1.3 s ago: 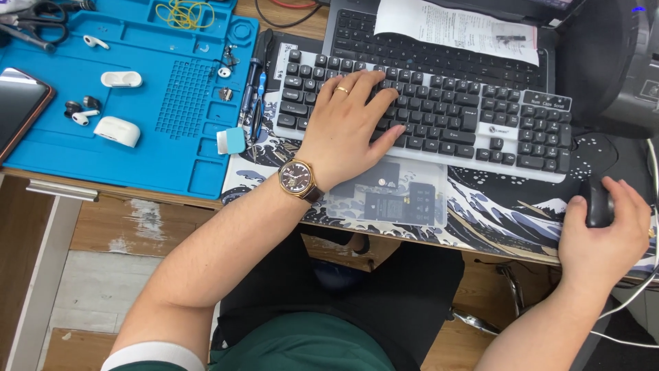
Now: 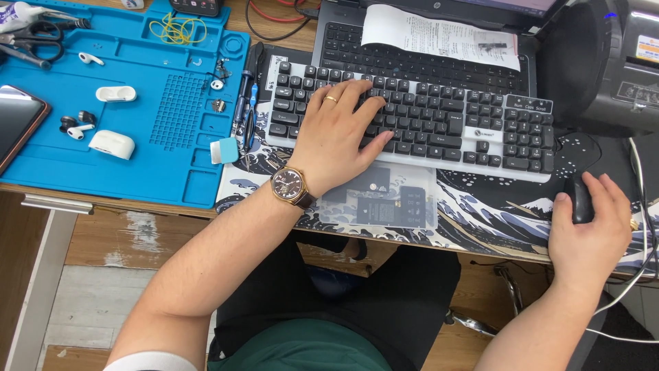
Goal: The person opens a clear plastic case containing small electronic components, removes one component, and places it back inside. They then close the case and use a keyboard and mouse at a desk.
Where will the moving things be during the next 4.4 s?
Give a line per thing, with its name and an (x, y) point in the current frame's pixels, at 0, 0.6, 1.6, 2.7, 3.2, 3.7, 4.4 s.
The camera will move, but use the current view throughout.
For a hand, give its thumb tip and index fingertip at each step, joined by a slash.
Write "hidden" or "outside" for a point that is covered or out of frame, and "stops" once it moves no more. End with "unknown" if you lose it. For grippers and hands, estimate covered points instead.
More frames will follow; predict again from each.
black computer mouse: (580, 198) (584, 198) (581, 202) (589, 199) (575, 230) (591, 205) (583, 209)
left hand: (389, 133)/(381, 104) (389, 132)/(379, 104) (389, 132)/(379, 104) (402, 137)/(392, 89) (403, 137)/(390, 90) (401, 143)/(390, 94) (392, 147)/(380, 102)
right hand: (566, 197)/(586, 176) (569, 199)/(595, 181) (569, 202)/(585, 180) (571, 195)/(600, 176) (563, 220)/(555, 245) (574, 203)/(604, 186) (566, 204)/(571, 227)

